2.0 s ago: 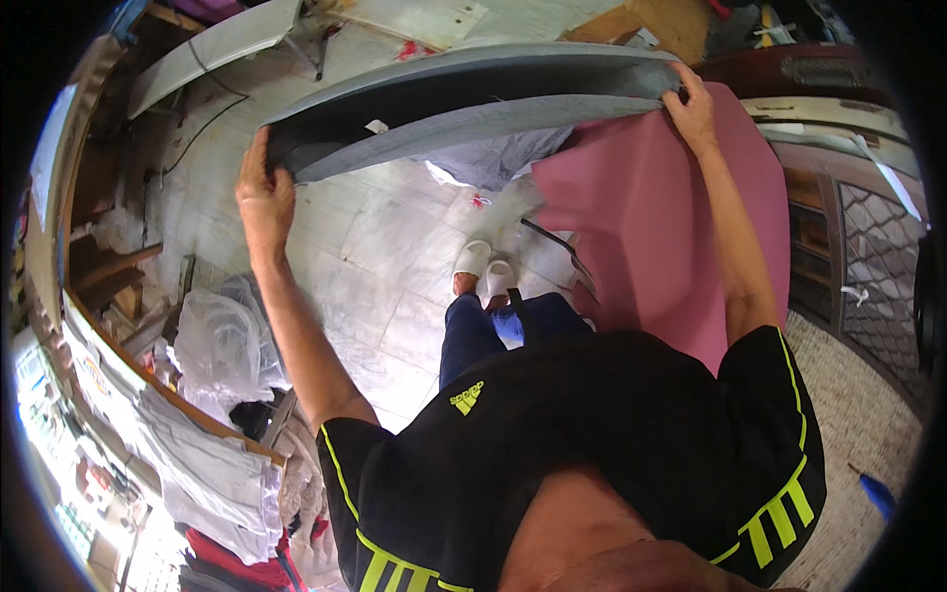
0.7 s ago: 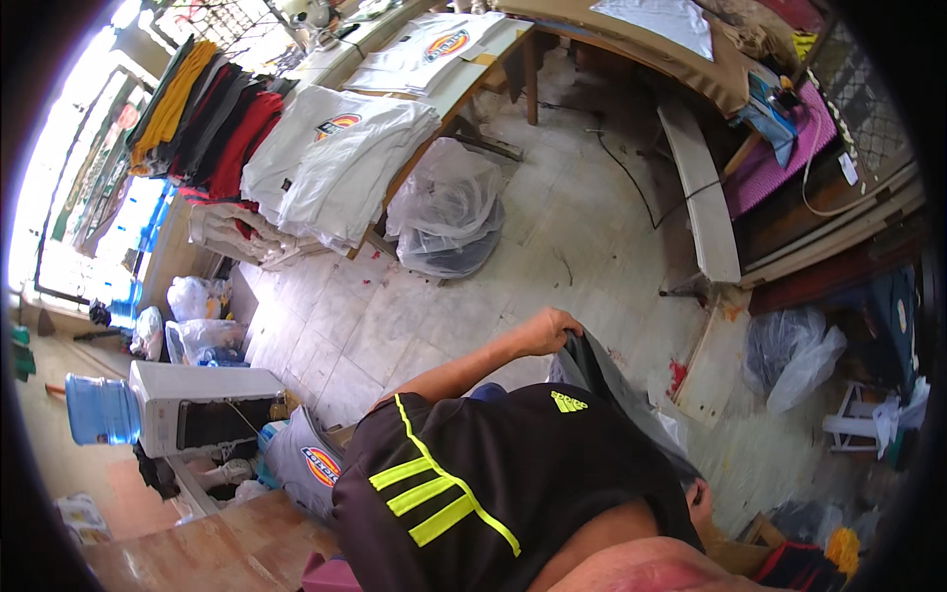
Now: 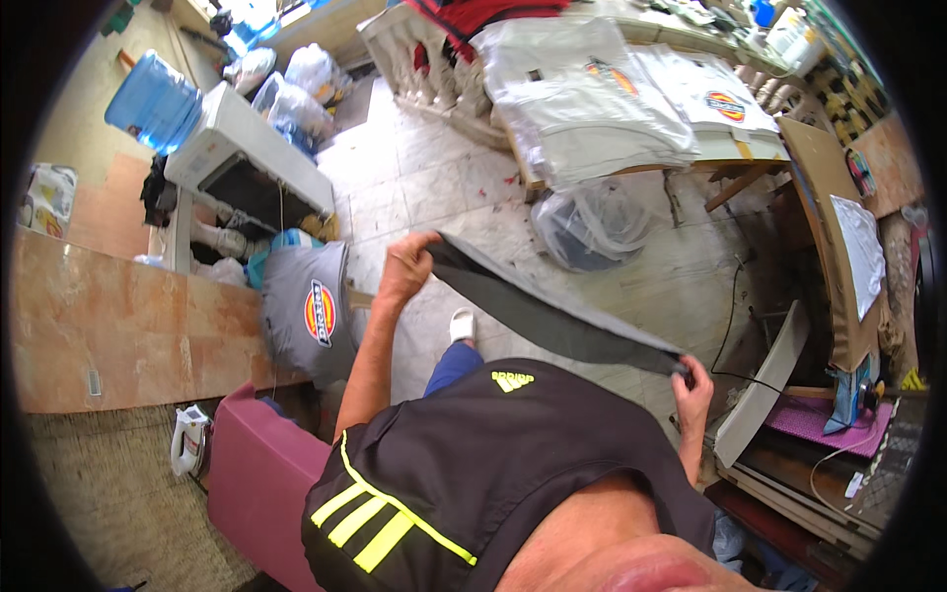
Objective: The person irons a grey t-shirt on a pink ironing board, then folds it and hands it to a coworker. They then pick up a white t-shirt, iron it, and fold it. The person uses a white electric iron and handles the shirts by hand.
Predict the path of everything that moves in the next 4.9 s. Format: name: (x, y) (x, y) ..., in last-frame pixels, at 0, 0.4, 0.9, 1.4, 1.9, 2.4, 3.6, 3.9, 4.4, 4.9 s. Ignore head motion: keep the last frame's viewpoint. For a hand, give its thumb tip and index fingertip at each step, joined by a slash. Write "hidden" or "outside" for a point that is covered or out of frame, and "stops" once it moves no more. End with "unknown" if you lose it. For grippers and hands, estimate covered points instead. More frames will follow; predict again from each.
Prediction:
grey t-shirt: (555, 314) (425, 225) (354, 168) (334, 93) (316, 70) (317, 45) outside outside outside outside
left hand: (421, 252)/(435, 234) (283, 218)/(288, 199) (241, 185)/(241, 173) (235, 117)/(236, 108) (234, 73)/(234, 66) (251, 35)/(252, 29) outside outside outside outside
right hand: (678, 376)/(683, 359) (567, 209)/(563, 191) (454, 79)/(447, 68) (405, 22)/(402, 15) (382, 17)/(381, 13) (376, 12)/(375, 9) outside outside outside outside

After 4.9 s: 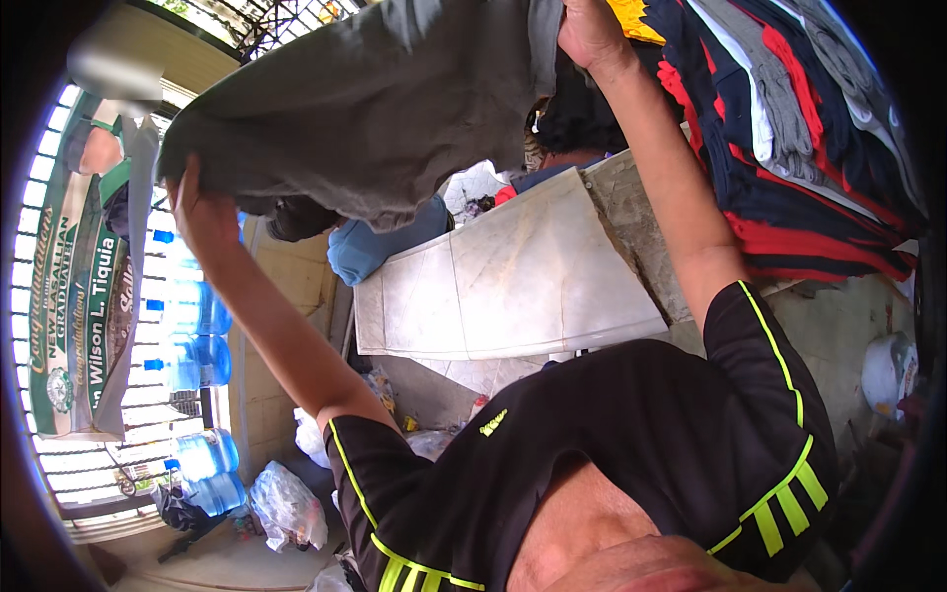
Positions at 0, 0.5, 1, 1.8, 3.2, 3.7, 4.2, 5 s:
grey t-shirt: (370, 111) (502, 111) (520, 116) (522, 127) (559, 143) stops
left hand: (194, 156)/(185, 140) (365, 80)/(366, 70) (411, 86)/(419, 88) (435, 136)/(433, 127) (470, 420)/(493, 397) (487, 403)/(497, 408) (492, 409)/(509, 410) (492, 389)/(500, 399)
right hand: outside (598, 36)/(603, 9) (616, 54)/(617, 38) (612, 57)/(609, 41) (602, 64)/(621, 71) (593, 74)/(591, 70) (586, 69)/(582, 77) (581, 70)/(581, 72)

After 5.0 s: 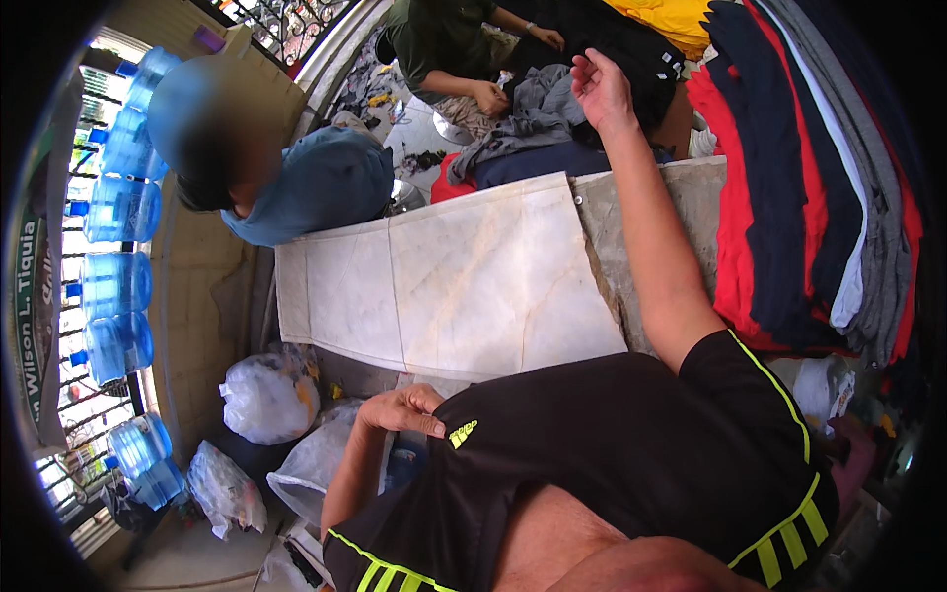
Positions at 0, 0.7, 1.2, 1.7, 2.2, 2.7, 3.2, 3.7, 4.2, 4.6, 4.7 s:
grey t-shirt: (530, 115) (530, 115) (530, 115) (530, 115) (530, 103) (527, 74) (483, 57) (573, 313) (776, 432) (787, 450) (801, 448)
left hand: (443, 432)/(449, 436) (474, 363)/(476, 364) (465, 281)/(441, 258) (462, 257)/(438, 231) (495, 96)/(479, 100) (523, 69)/(510, 67) outside (814, 368)/(844, 300) (829, 491)/(842, 470) (839, 487)/(842, 484) (848, 486)/(851, 483)
right hand: (590, 51)/(587, 52) (592, 48)/(583, 58) (592, 49)/(584, 59) (570, 69)/(570, 70) (562, 66)/(569, 80) (567, 69)/(574, 80) (539, 65)/(555, 43) (580, 469)/(580, 450) (731, 463)/(733, 450) (821, 505)/(819, 469) (826, 493)/(831, 475)

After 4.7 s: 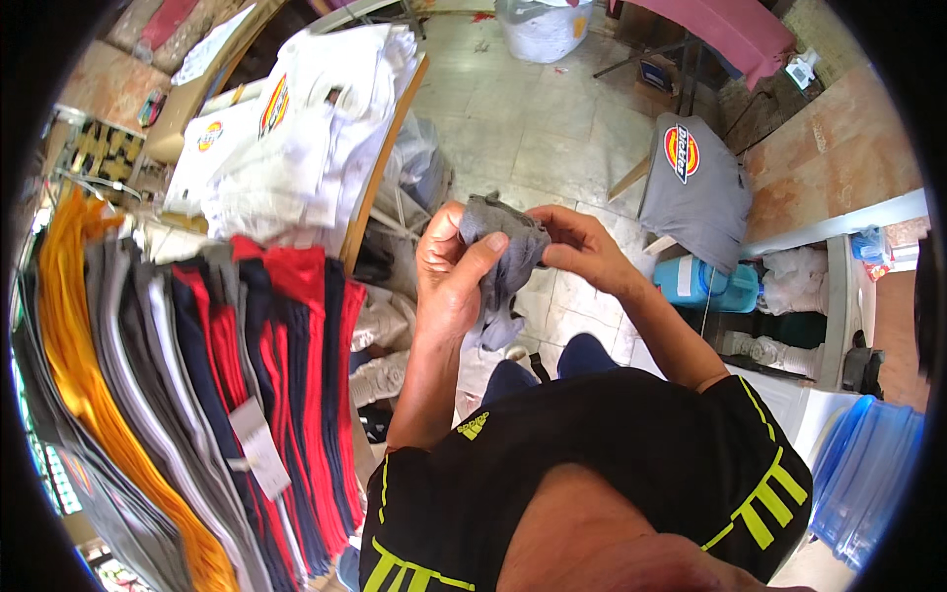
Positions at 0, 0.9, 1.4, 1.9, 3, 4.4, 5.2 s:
grey t-shirt: (503, 263) outside outside outside outside outside hidden
left hand: (498, 236)/(489, 230) outside outside outside outside outside outside
right hand: (542, 254)/(518, 223) outside (554, 15)/(554, 17) outside outside outside outside

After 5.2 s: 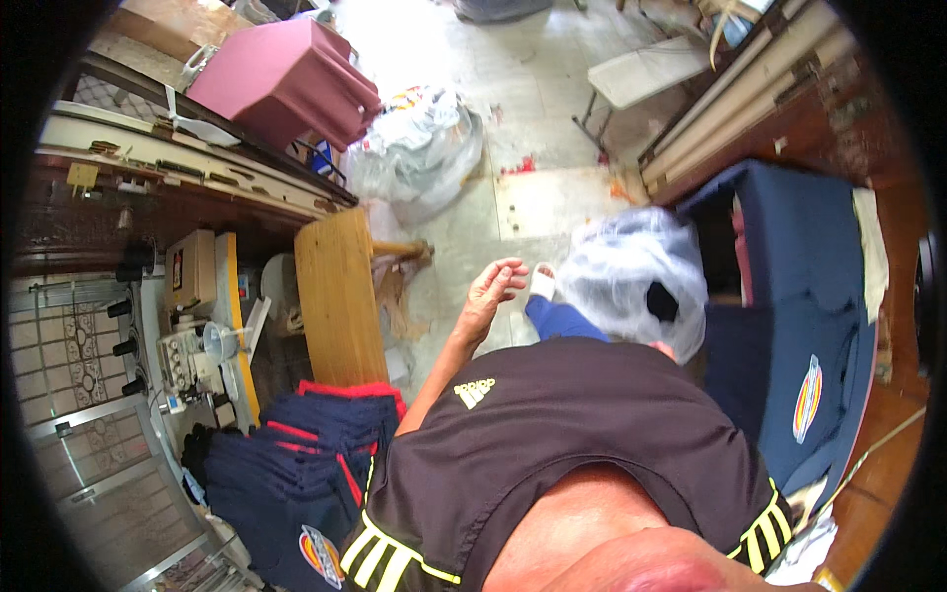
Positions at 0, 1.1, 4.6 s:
right hand: (641, 350)/(642, 348) (596, 93)/(597, 97) (233, 30)/(214, 41)

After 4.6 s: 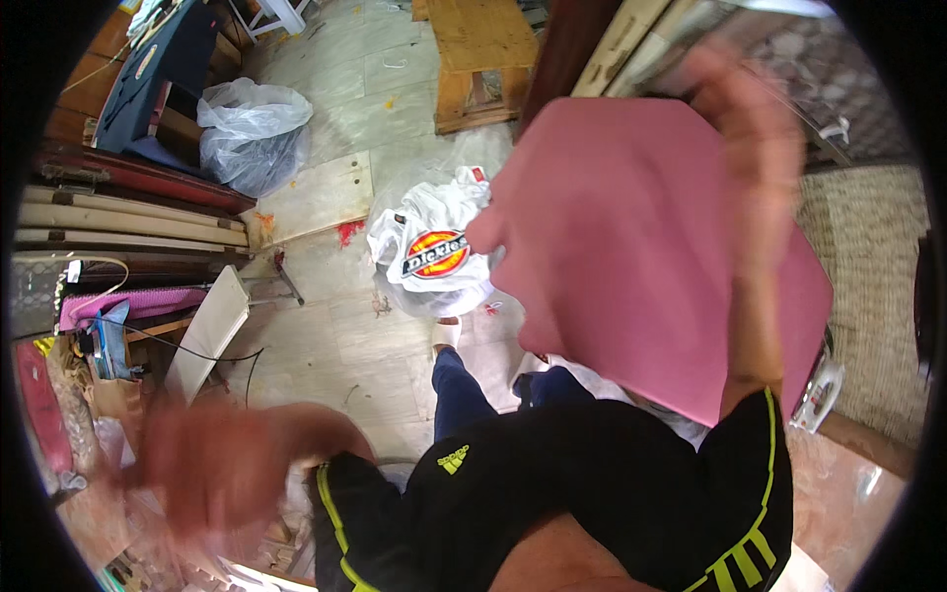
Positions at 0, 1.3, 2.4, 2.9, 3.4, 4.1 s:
white t-shirt with logo: (434, 249) (441, 239) (400, 321) (388, 428) (742, 266) (752, 320)
right hand: (738, 176)/(754, 91) (591, 193)/(600, 158) (557, 239)/(569, 203) (538, 388)/(587, 332) (824, 311)/(846, 297) (772, 362)/(788, 340)

